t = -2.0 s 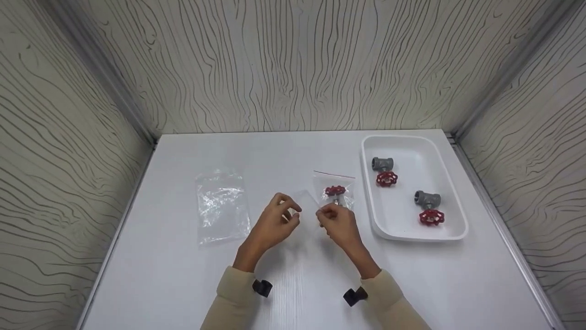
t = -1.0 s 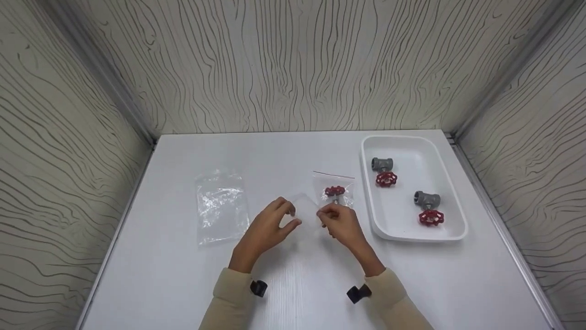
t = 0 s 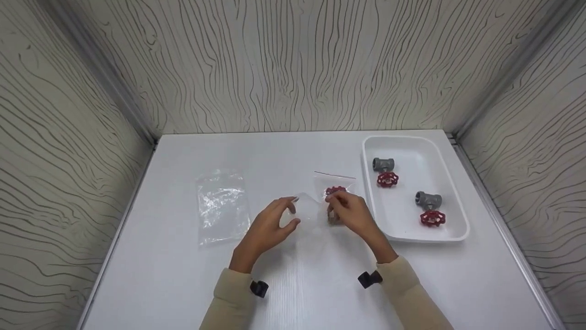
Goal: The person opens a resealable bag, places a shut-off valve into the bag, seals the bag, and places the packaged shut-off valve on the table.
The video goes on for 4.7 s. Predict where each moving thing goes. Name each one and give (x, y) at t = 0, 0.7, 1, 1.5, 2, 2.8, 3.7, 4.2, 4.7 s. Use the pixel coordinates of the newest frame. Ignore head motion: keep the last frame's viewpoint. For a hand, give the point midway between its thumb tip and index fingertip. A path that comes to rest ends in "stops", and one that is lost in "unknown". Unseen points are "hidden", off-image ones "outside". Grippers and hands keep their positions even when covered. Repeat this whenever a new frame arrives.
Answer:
right hand: (335, 208) (351, 192) (362, 187) (376, 180) (384, 178) (391, 176) (392, 181) (385, 189) (388, 191)

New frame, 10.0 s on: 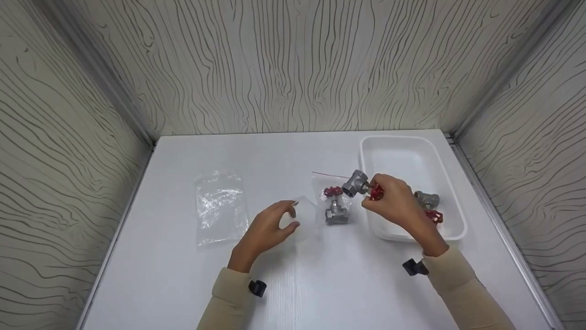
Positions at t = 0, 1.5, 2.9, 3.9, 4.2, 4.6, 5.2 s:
metal shut-off valve with red handwheel: (363, 186) (329, 211) (320, 220) (317, 223) (317, 224) (315, 226) (314, 228)
left hand: (304, 228) (305, 230) (312, 228) (319, 232) (316, 241) stops
right hand: (376, 205) (343, 227) (334, 236) (321, 236) stops

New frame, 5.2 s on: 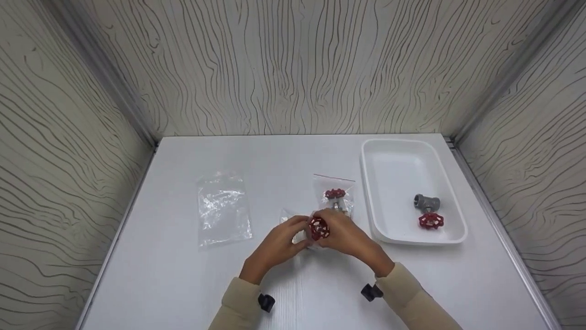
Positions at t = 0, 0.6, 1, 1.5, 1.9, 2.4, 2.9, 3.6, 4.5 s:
clear resealable plastic bag: (301, 231) (302, 233) (302, 234) (301, 238) (304, 243) (302, 245) (301, 244) (302, 239) (304, 226)
metal shut-off valve with red handwheel: (316, 230) (315, 232) (313, 233) (312, 234) (310, 239) (306, 238) (305, 237) (306, 235) (307, 229)
left hand: (321, 241) (320, 241) (317, 244) (315, 228) (311, 225) (304, 227) (303, 228) (298, 226) (296, 220)
right hand: (321, 237) (321, 235) (316, 240) (319, 239) (318, 241) (326, 240) (329, 231) (332, 223) (335, 216)

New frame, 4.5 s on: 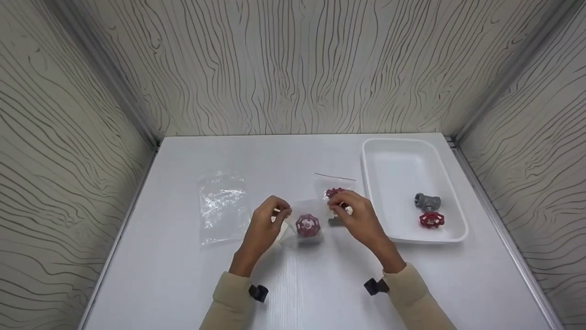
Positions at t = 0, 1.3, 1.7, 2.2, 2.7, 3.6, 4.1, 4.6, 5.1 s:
right hand: (336, 214) (322, 222) (320, 220) (315, 220) (307, 216) (307, 216) (308, 217) (313, 216) (316, 218)

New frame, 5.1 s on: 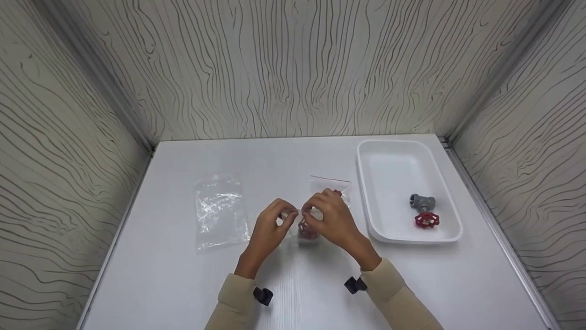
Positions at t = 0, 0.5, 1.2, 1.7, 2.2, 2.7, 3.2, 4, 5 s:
right hand: (312, 220) (310, 220) (317, 221) (316, 222) (318, 221) (322, 222) (322, 221) (327, 221) (315, 237)

